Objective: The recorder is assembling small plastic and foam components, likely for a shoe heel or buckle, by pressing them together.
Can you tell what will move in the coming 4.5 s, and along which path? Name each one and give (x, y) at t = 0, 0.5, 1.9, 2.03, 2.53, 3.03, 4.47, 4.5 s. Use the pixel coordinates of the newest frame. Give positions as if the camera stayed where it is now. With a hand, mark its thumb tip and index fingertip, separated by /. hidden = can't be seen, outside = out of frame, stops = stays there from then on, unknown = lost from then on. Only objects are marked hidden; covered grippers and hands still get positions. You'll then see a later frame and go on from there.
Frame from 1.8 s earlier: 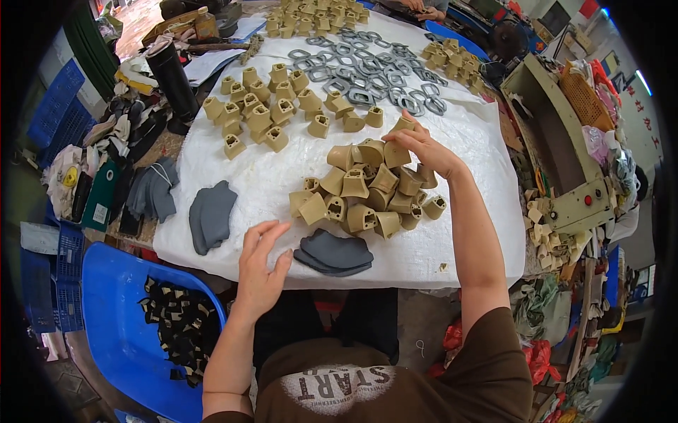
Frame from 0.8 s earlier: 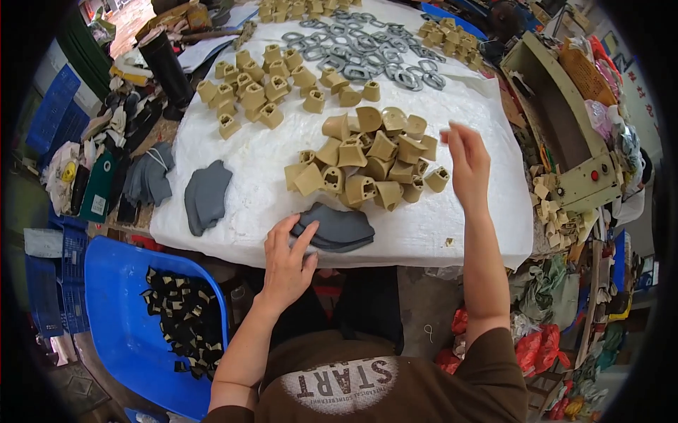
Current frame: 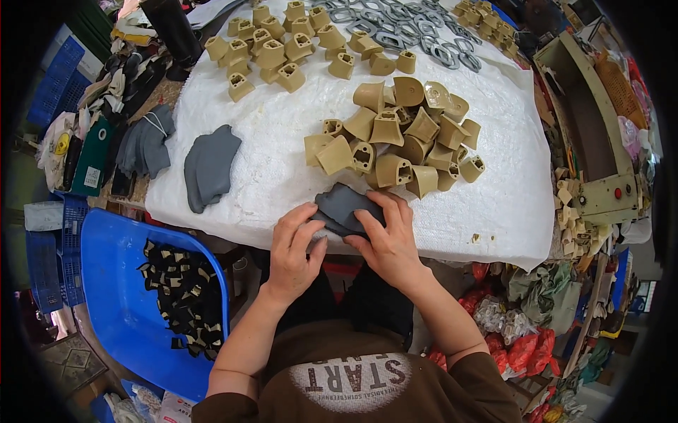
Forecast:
tan plastic heel block: (471, 168) (471, 168) (471, 168) (471, 168) (464, 167) (465, 205) (386, 283) (386, 283)
dark grey fabric piece: (346, 207) (343, 216) (381, 225) (364, 249) (353, 234) (350, 237) (344, 258) (343, 258)
left hand: (319, 240)/(321, 223) (317, 238)/(316, 226) (357, 247)/(362, 226) (390, 272)/(393, 258) (350, 240)/(367, 230) (342, 241)/(362, 235) (350, 265)/(373, 236) (352, 265)/(374, 236)
right hand: (353, 240)/(359, 214) (359, 243)/(360, 219) (417, 242)/(422, 241) (389, 267)/(391, 265) (456, 175)/(474, 164) (469, 216)/(480, 198) (380, 298)/(404, 268) (380, 299)/(405, 268)

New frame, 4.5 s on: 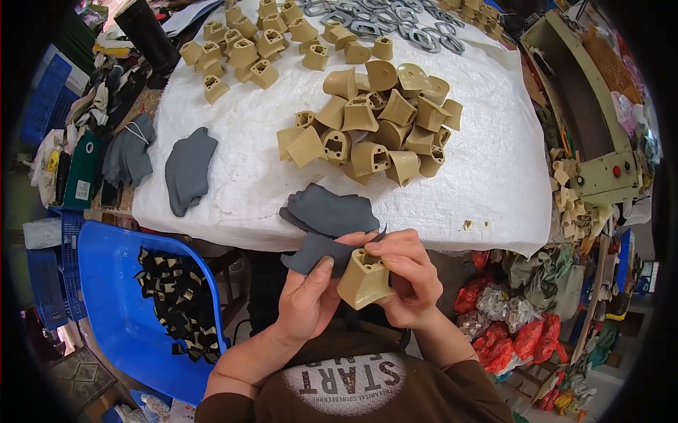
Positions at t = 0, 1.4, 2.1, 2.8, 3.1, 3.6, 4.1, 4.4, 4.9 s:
tan plastic heel block: (363, 278) (355, 254) (345, 269) (362, 272) (357, 281) (329, 272) (342, 275) (335, 259) (358, 284)
dark grey fabric piece: (323, 254) (344, 244) (332, 264) (381, 274) (375, 281) (314, 266) (356, 275) (340, 248) (357, 267)
left hand: (327, 260)/(352, 229) (342, 263)/(341, 232) (346, 268)/(366, 258) (354, 292)/(347, 277) (351, 304)/(347, 282) (331, 276)/(339, 263) (350, 282)/(345, 259) (350, 268)/(335, 248) (355, 280)/(351, 230)
right hand: (361, 295)/(382, 261) (364, 272)/(364, 243) (352, 288)/(351, 257) (355, 290)/(360, 256) (353, 295)/(355, 263) (361, 326)/(363, 283) (360, 276)/(364, 274) (351, 286)/(351, 262) (371, 294)/(360, 242)

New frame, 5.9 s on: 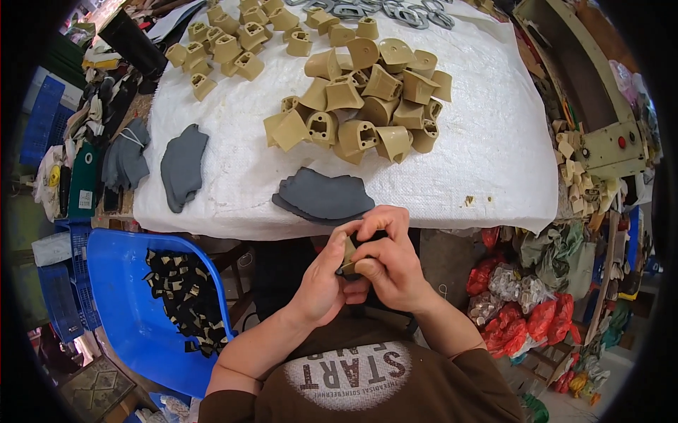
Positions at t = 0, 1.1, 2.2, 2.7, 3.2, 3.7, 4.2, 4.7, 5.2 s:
tan plastic heel block: (350, 256) (371, 263) (361, 265) (372, 228) (358, 262) (376, 274) (372, 263) (358, 256) (345, 284)
dark grey fabric piece: (360, 247) (366, 252) (353, 256) (359, 228) (348, 250) (358, 248) (367, 246) (347, 255) (339, 280)
left hand: (334, 230)/(364, 222) (358, 263)/(364, 237) (355, 257)/(363, 236) (358, 259)/(339, 208) (346, 261)/(349, 217) (360, 267)/(370, 246) (343, 243)/(362, 227) (331, 244)/(346, 228) (339, 256)/(328, 265)
right hand: (353, 264)/(357, 254) (368, 254)/(349, 245) (363, 253)/(348, 236) (375, 233)/(367, 200) (375, 243)/(363, 217) (363, 252)/(349, 254) (365, 250)/(347, 227) (363, 250)/(362, 246) (349, 264)/(353, 267)

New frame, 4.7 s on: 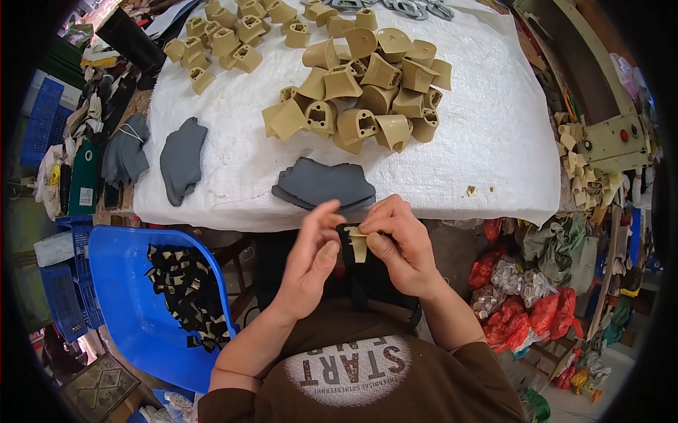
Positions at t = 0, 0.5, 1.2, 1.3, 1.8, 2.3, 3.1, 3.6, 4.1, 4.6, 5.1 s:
tan plastic heel block: (357, 243) (345, 273) (321, 268) (318, 271) (175, 298) (161, 325) stops
tan plastic heel block: (425, 126) (425, 126) (425, 126) (425, 126) (425, 126) (425, 126) (425, 126) (438, 153) (434, 148) (452, 151) (359, 257)
dark grey fabric piece: (345, 242) (340, 269) (309, 267) (305, 269) (177, 299) (161, 325) stops
dark grey fabric piece: (324, 183) (324, 183) (324, 183) (324, 183) (324, 183) (315, 178) (334, 195) (337, 201) (336, 207) (339, 216) (319, 226)
left hand: (332, 234)/(346, 218) (340, 246)/(329, 256) (339, 290)/(328, 244) (339, 294)/(328, 246) (187, 304)/(164, 285) (282, 236)/(288, 222) (317, 198)/(341, 179) (315, 199)/(346, 186) (310, 205)/(340, 192) (313, 214)/(341, 198) (316, 230)/(344, 204)
right hand: (364, 240)/(363, 236) (349, 254)/(354, 257) (347, 265)/(343, 256) (345, 266)/(343, 260) (347, 206)/(346, 186) (341, 188)/(343, 184) (424, 163)/(436, 147) (446, 157)/(447, 137) (426, 161)/(448, 137) (442, 163)/(463, 147) (353, 268)/(372, 235)

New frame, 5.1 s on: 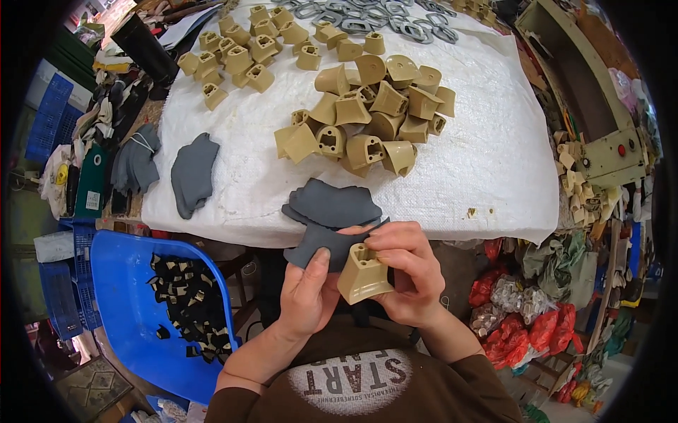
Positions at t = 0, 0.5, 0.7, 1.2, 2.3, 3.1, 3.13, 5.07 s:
tan plastic heel block: (363, 275) (361, 268) (357, 262) (358, 252) (369, 261) (364, 276) (363, 277) (356, 270)
dark grey fabric piece: (325, 245) (323, 251) (322, 251) (346, 239) (389, 263) (387, 278) (386, 278) (358, 253)
left hand: (324, 250)/(350, 225) (322, 259)/(345, 227) (315, 260)/(339, 227) (338, 258)/(344, 231) (343, 267)/(346, 245) (347, 297)/(338, 249) (343, 289)/(334, 235) (353, 273)/(362, 233)
right hand: (357, 286)/(376, 255) (354, 280)/(375, 251) (354, 271)/(371, 241) (365, 268)/(367, 242) (359, 282)/(370, 245) (364, 286)/(365, 263) (364, 285)/(364, 264) (365, 283)/(354, 236)

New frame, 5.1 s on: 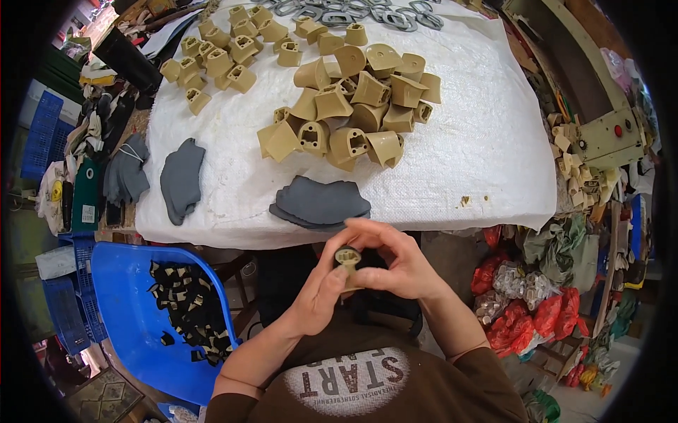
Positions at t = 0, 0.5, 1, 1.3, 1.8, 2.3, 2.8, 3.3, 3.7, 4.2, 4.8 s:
tan plastic heel block: (347, 266) (340, 260) (361, 268) (356, 273) (350, 273) (355, 284) (348, 270) (362, 236) (338, 264) (353, 273) (339, 264)
dark grey fabric piece: (347, 250) (348, 245) (348, 271) (344, 262) (340, 266) (344, 280) (337, 261) (347, 236) (333, 250) (341, 266) (347, 248)
left hand: (343, 270)/(352, 228) (327, 245)/(360, 254) (358, 283)/(367, 260) (345, 273)/(359, 237) (346, 275)/(346, 247) (363, 296)/(362, 249) (344, 267)/(349, 240) (351, 271)/(330, 225) (338, 266)/(336, 228) (356, 275)/(357, 246) (311, 245)/(344, 240)
right hand: (358, 279)/(344, 232) (353, 268)/(350, 259) (364, 289)/(350, 251) (346, 298)/(343, 249) (355, 276)/(335, 258) (345, 268)/(340, 272) (354, 265)/(336, 245) (365, 247)/(358, 213) (363, 259)/(355, 237) (350, 264)/(336, 259) (349, 259)/(332, 229)

